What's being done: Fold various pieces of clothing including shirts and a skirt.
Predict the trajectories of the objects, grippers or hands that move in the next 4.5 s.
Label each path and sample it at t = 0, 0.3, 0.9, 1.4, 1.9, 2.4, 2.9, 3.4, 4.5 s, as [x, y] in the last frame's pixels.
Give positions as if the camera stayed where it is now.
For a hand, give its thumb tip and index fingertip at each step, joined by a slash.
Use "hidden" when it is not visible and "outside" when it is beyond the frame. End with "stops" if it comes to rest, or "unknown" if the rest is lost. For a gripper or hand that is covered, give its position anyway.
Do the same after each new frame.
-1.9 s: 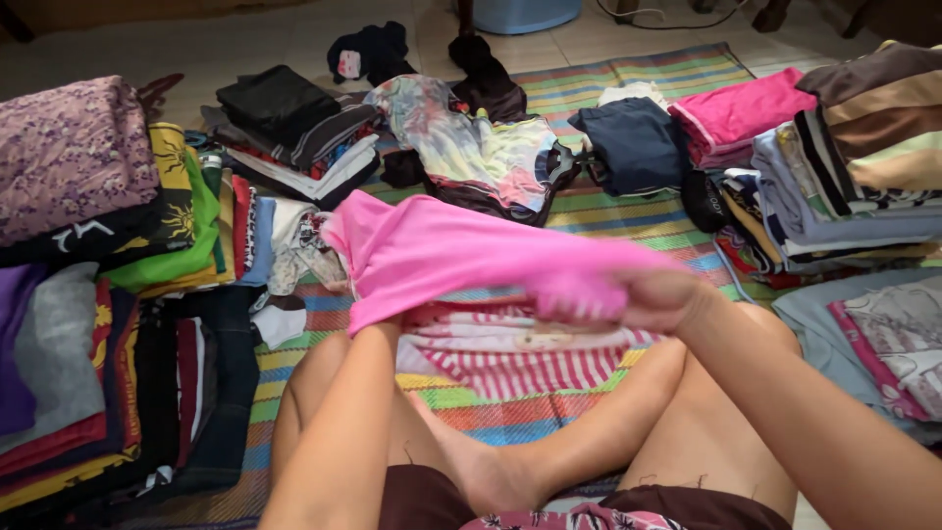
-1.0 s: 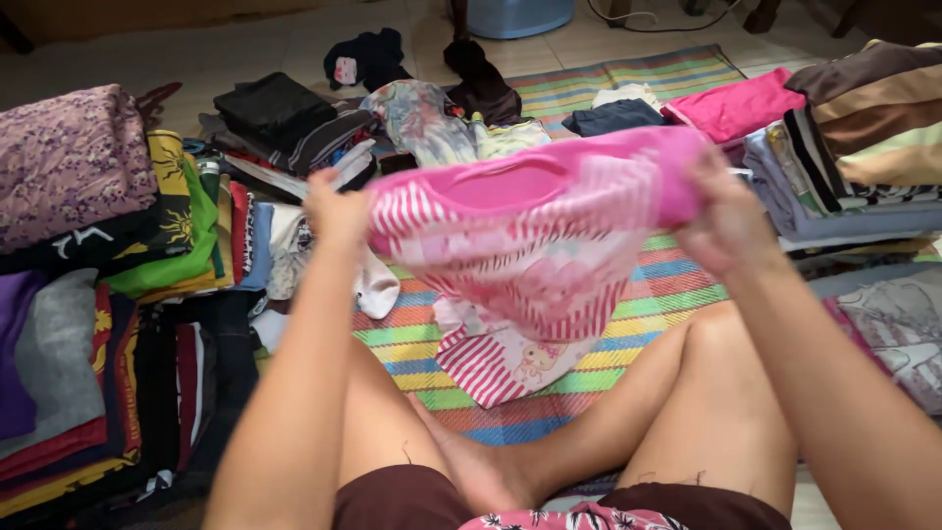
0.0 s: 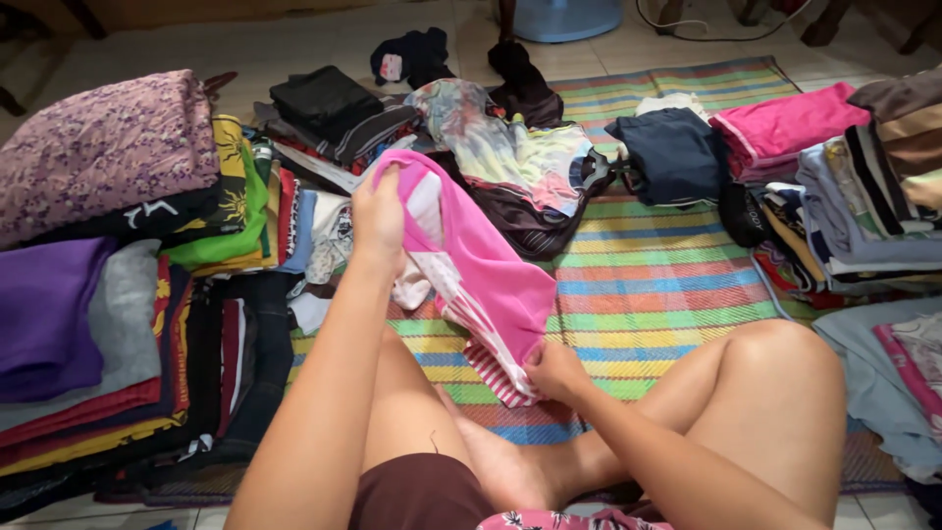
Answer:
pink striped shirt: [474, 272] [481, 249] [556, 224] [544, 269] [554, 264] [569, 241] [601, 268] [636, 217] [571, 354]
left hand: [394, 162]/[412, 158] [347, 142]/[364, 138] [418, 226]/[405, 194] [495, 332]/[473, 326] [497, 322]/[506, 307] [458, 218]/[461, 211] [487, 255]/[475, 226] [442, 211]/[454, 202] [466, 233]/[462, 233]
right hand: [526, 368]/[531, 371] [622, 248]/[630, 246] [717, 268]/[710, 265] [680, 319]/[681, 324] [687, 285]/[690, 288] [735, 279]/[725, 269] [796, 192]/[788, 193] [883, 197]/[863, 220] [697, 255]/[694, 264]

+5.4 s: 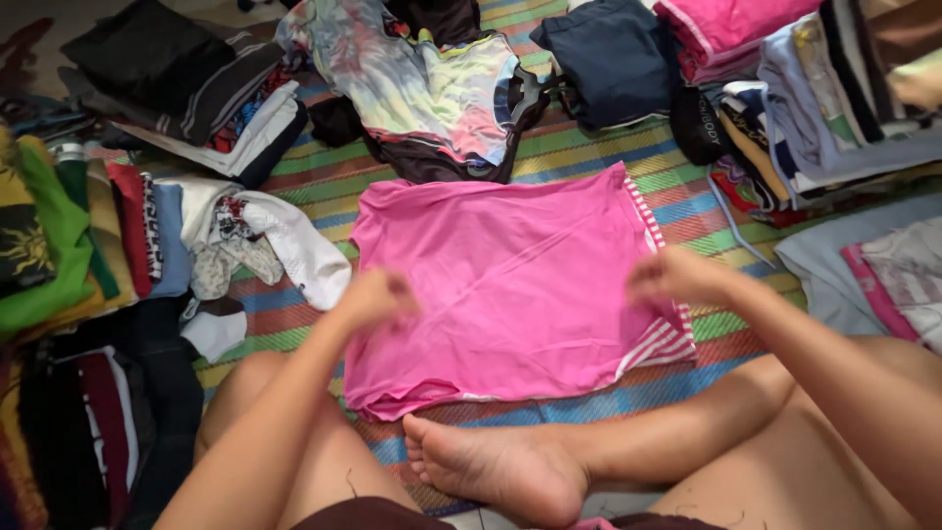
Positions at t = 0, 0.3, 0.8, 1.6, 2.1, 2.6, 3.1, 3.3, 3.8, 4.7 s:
pink striped shirt: [512, 291] [512, 288] [505, 283] [505, 228] [514, 306] [519, 309] [523, 288] [523, 284] [524, 320] [524, 318]
left hand: [414, 308]/[407, 297] [404, 412]/[386, 389] [335, 369]/[343, 358] [304, 238]/[310, 233] [339, 372]/[334, 359] [378, 244]/[362, 234] [371, 208]/[361, 205] [356, 208]/[360, 199] [342, 303]/[341, 307] [485, 325]/[456, 291]
right hand: [636, 296]/[629, 290] [679, 359]/[674, 350] [692, 331]/[678, 326] [710, 228]/[707, 229] [717, 358]/[712, 340] [643, 214]/[648, 216] [646, 180]/[650, 180] [673, 180]/[670, 173] [705, 247]/[707, 260] [659, 276]/[693, 281]

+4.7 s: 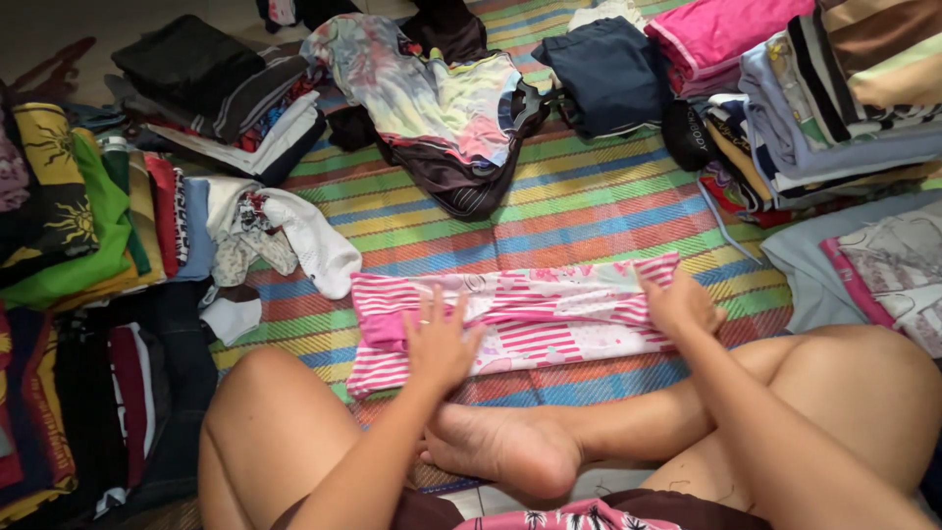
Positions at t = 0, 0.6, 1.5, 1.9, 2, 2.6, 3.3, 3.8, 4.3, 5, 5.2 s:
pink striped shirt: [515, 321] [527, 316] [503, 309] [533, 241] [539, 234] [835, 265] [915, 277] outside outside stops
tie-dye shirt: [419, 96] [419, 96] [419, 96] [419, 96] [419, 96] [419, 96] [419, 96] [419, 96] [419, 96] [418, 86] [404, 81]
black plastic hanger: [527, 105] [527, 105] [527, 105] [527, 105] [527, 105] [527, 105] [527, 105] [527, 105] [527, 105] [527, 105] [475, 68]
left hand: [479, 324]/[452, 292] [453, 276]/[476, 287] [481, 308]/[465, 295] [502, 225]/[561, 232] [509, 220]/[570, 228] [793, 199]/[848, 206] [842, 252]/[823, 231] [841, 252]/[826, 223] [568, 201]/[560, 176] [474, 176]/[465, 168] [444, 160]/[431, 160]
right hand: [641, 282]/[673, 288] [582, 254]/[588, 238] [555, 299]/[575, 292] [565, 248]/[563, 248] [586, 231]/[582, 233] outside outside [902, 234]/outside [759, 172]/[773, 163] [571, 193]/[572, 196] [572, 188]/[574, 191]

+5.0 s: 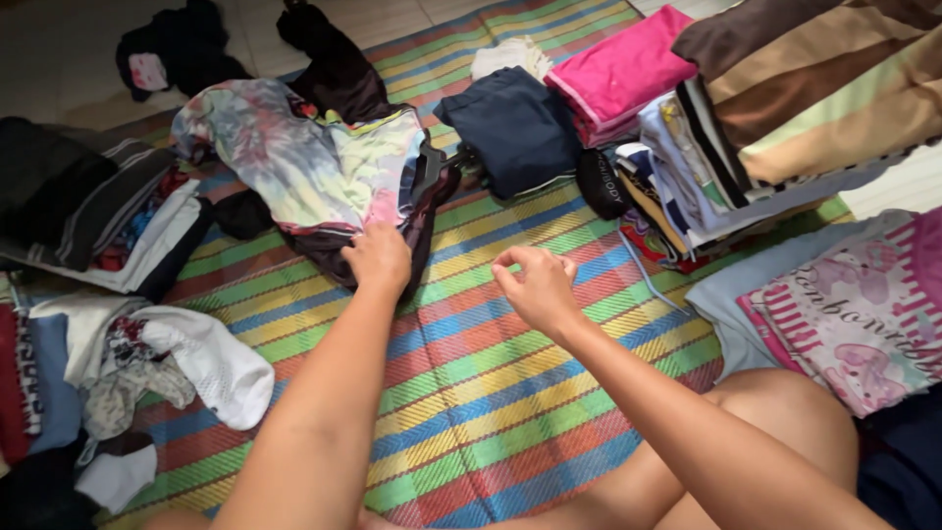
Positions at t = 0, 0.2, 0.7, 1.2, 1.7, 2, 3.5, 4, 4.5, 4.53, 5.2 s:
tie-dye shirt: [309, 159] [289, 158] [348, 208] [499, 318] [412, 327] [393, 330] [343, 318] [369, 295] [335, 324] [335, 325] [342, 264]
black plastic hanger: [428, 166] [368, 142] [464, 225] [677, 337] [629, 349] [537, 365] [417, 381] [395, 402] [364, 371] [368, 370] [467, 200]
left hand: [392, 241]/[382, 232] [353, 234]/[340, 232] [416, 303]/[400, 313] [594, 433]/[564, 434] [476, 377]/[464, 371] [462, 378]/[463, 368] [411, 411]/[405, 386] [377, 404]/[373, 375] [339, 368]/[346, 347] [342, 367]/[350, 347] [187, 327]/[233, 326]
right hand: [494, 270]/[496, 271] [495, 264]/[498, 265] [490, 227]/[523, 171] [738, 238]/[683, 271] [638, 285]/[634, 311] [584, 290]/[591, 303] [481, 327]/[498, 278] [566, 252]/[571, 242] [556, 229]/[533, 207] [551, 230]/[536, 208] [643, 241]/[631, 253]

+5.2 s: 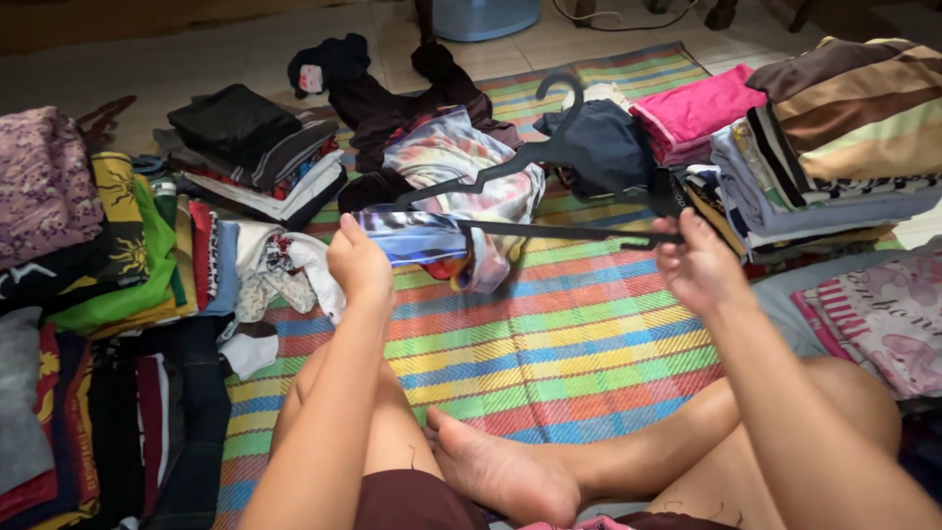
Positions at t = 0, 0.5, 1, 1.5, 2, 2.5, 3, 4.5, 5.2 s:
tie-dye shirt: [459, 191] [463, 197] [451, 206] [446, 198] [459, 221] [577, 264] [518, 316] [476, 306] [565, 298]
black plastic hanger: [552, 169] [581, 173] [492, 108] hidden hidden hidden hidden hidden hidden
left hand: [349, 214]/[369, 230] [398, 228]/[418, 237] [355, 252]/[377, 259] [367, 243]/[393, 248] [482, 310]/[450, 239] [480, 234]/[496, 231] [512, 332]/[508, 320] [543, 308]/[543, 300] [451, 226]/[469, 230]
right hand: [691, 210]/[680, 220] [656, 266]/[640, 270] [570, 166]/[550, 159] [456, 304]/[433, 237] [519, 235]/[498, 238] [698, 96]/[686, 83] [610, 338]/[642, 349] [553, 294]/[554, 307] [712, 263]/[726, 268]

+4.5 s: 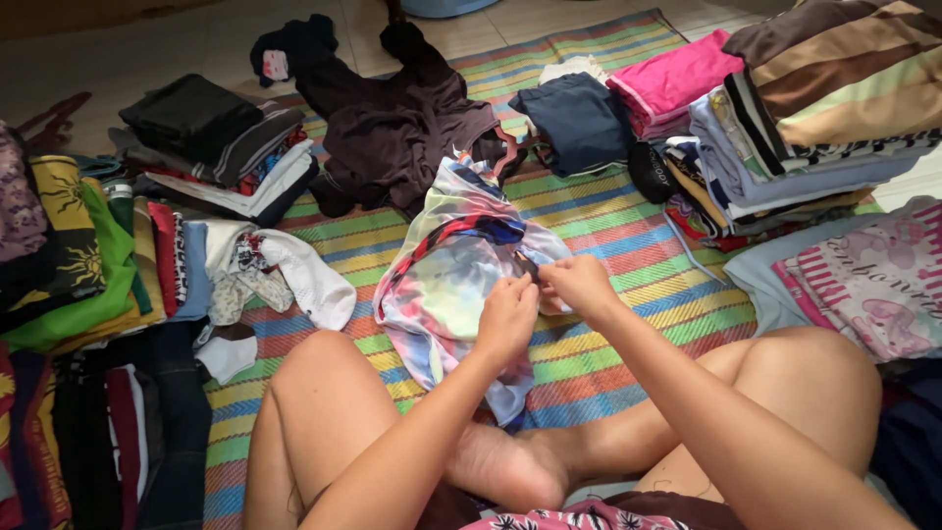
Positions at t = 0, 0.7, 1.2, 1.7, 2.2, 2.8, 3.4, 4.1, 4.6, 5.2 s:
tie-dye shirt: [464, 287] [553, 275] [614, 281] [616, 246] [572, 202] [544, 249] [528, 281] [485, 287] [493, 315] [500, 282]
left hand: [532, 286]/[531, 278] [433, 207]/[452, 210] [743, 294]/[762, 306] [649, 390]/[662, 397] [522, 164]/[531, 136] [496, 225]/[514, 218] [486, 187]/[532, 183] [359, 125]/[401, 129] [396, 218]/[394, 201] [385, 178]/[389, 163]
right hand: [541, 271]/[542, 284] [699, 231]/[712, 236] [583, 265]/[573, 254] [615, 223]/[603, 212] [652, 148]/[638, 142] [656, 150]/[589, 189] [573, 248]/[547, 279] [658, 164]/[637, 137] [497, 274]/[489, 282] [589, 153]/[588, 148]

